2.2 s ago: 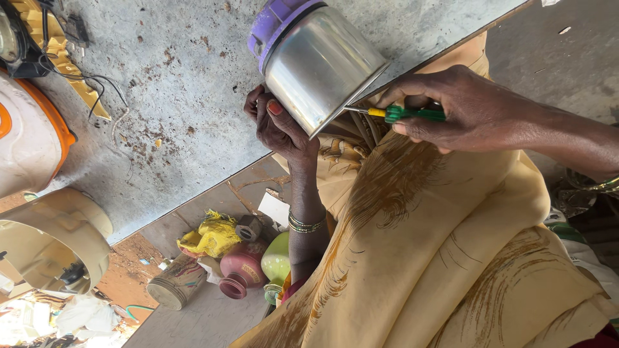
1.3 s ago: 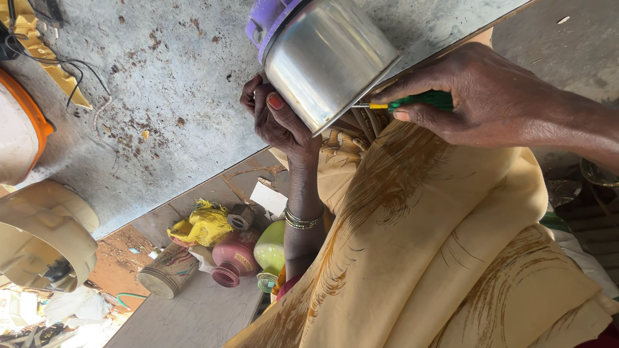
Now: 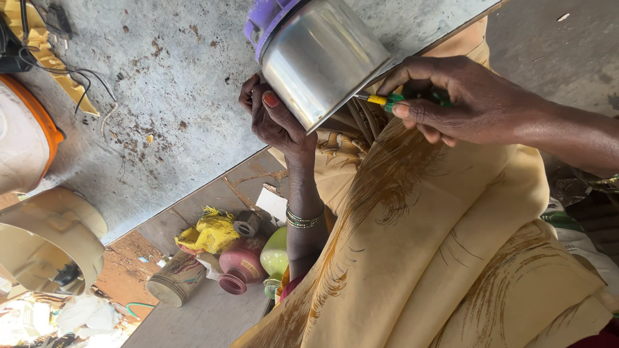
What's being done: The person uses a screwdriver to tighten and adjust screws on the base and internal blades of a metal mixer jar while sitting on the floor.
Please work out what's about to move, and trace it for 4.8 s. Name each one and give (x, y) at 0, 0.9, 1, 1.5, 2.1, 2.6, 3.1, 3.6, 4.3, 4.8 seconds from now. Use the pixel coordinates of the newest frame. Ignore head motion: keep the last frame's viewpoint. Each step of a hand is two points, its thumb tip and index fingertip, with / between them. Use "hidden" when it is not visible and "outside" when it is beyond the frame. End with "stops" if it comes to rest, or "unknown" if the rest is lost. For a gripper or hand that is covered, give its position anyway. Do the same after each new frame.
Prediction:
steel mixer jar with purple base: (317, 56) (324, 61) (327, 61) (331, 49) (295, 25) (301, 14) (312, 24) (307, 20) (316, 16) outside
small green screwdriver with yellow collar: (399, 102) (392, 101) (391, 98) (396, 79) hidden hidden hidden hidden hidden outside
left hand: (270, 97)/(294, 86) (273, 93)/(293, 83) (274, 90)/(293, 81) (280, 93)/(303, 86) (245, 75)/(276, 77) (247, 77)/(277, 62) (248, 69)/(277, 64) (241, 65)/(275, 63) (246, 73)/(281, 64) (248, 73)/(275, 60)
right hand: (397, 113)/(384, 95) (394, 122)/(379, 96) (383, 124)/(375, 98) (408, 79)/(387, 69) outside (349, 75)/(310, 66) (331, 79)/(322, 67) (341, 76)/(322, 64) (338, 84)/(325, 67) outside

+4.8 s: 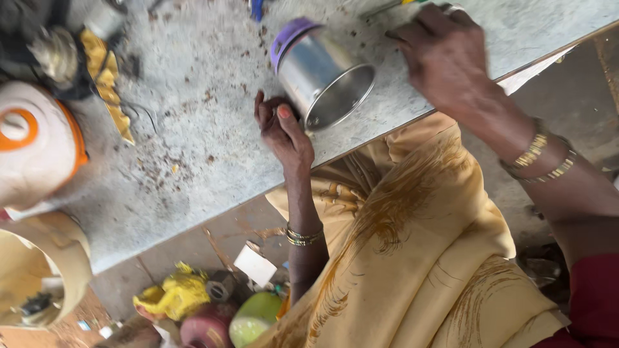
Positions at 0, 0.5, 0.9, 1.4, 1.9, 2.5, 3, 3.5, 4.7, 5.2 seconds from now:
steel mixer jar with purple base: (319, 73) (305, 74) (317, 89) (321, 101) (325, 104) (336, 107) (338, 106) (340, 105) (342, 101) (344, 99)
small green screwdriver with yellow collar: (406, 3) (429, 11) (387, 149) (368, 141) (369, 140) (372, 146) (365, 147) (368, 147) (370, 145) (381, 147)
left hand: (280, 109)/(295, 110) (271, 109)/(287, 108) (278, 119)/(286, 107) (282, 123)/(291, 116) (287, 122)/(298, 121) (297, 123)/(307, 127) (299, 121)/(308, 123) (299, 120)/(308, 118) (302, 115)/(312, 116) (295, 118)/(307, 119)
right hand: (405, 45)/(400, 39) (443, 24)/(450, 10) (402, 163)/(381, 146) (371, 153)/(365, 137) (372, 153)/(368, 135) (375, 152)/(375, 148) (372, 158)/(361, 143) (373, 160)/(362, 144) (382, 155)/(365, 136) (384, 159)/(378, 137)

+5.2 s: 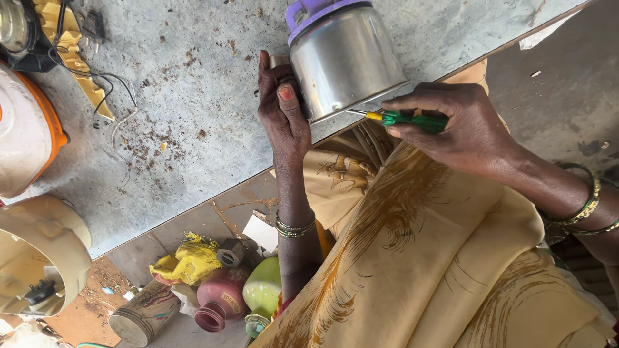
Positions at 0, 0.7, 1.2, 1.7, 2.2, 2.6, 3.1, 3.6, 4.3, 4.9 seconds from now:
steel mixer jar with purple base: (344, 58) (338, 66) (335, 71) (332, 77) (327, 60) (272, 95) (234, 102) (229, 110) (229, 129) (229, 129)
small green screwdriver with yellow collar: (391, 118) (394, 116) (392, 119) (397, 124) (395, 101) (407, 125) (442, 15) outside outside outside
left hand: (284, 87)/(301, 84) (290, 85)/(304, 82) (296, 85)/(311, 88) (298, 87)/(313, 88) (292, 74)/(305, 78) (269, 88)/(295, 92) (267, 80)/(295, 87) (255, 87)/(285, 88) (316, 169)/(329, 163) (299, 202)/(299, 221)
right hand: (394, 132)/(387, 106) (398, 129)/(389, 106) (393, 136)/(382, 115) (406, 133)/(398, 123) (405, 117)/(394, 95) (416, 140)/(399, 116) (447, 34)/(436, 3) outside outside outside

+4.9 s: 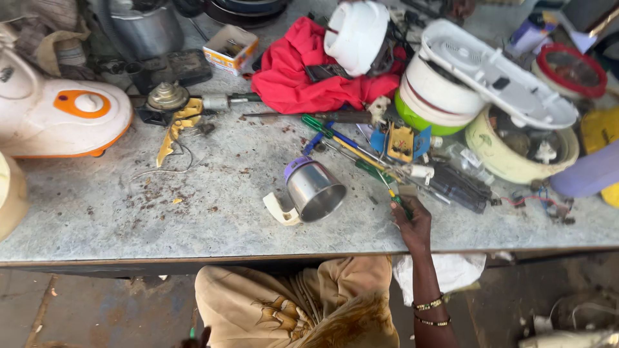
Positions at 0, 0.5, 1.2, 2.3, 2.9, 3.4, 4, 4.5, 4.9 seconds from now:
left hand: (228, 321)/(214, 344) (266, 279)/(254, 289) (277, 267)/(268, 270) (259, 241)/(225, 199) (219, 259)/(192, 222) (126, 307)/(128, 260) (251, 263)/(258, 235) (313, 257)/(297, 220) (333, 251)/(315, 212)

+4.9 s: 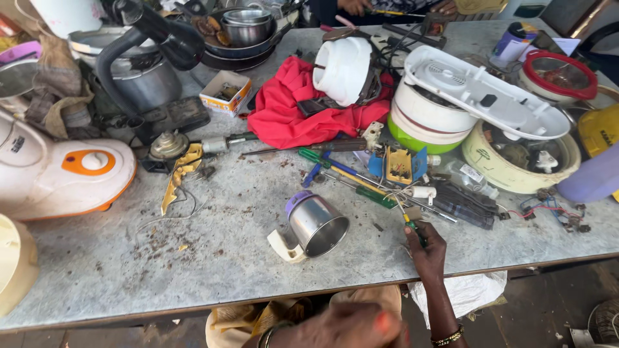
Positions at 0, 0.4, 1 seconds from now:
small green screwdriver with yellow collar: (409, 222) (411, 223) (362, 278)
left hand: (364, 284)/(344, 243) (283, 235)/(267, 213) (279, 228)/(277, 220)
right hand: (406, 227)/(410, 222) (408, 229)/(411, 225) (365, 288)/(367, 268)

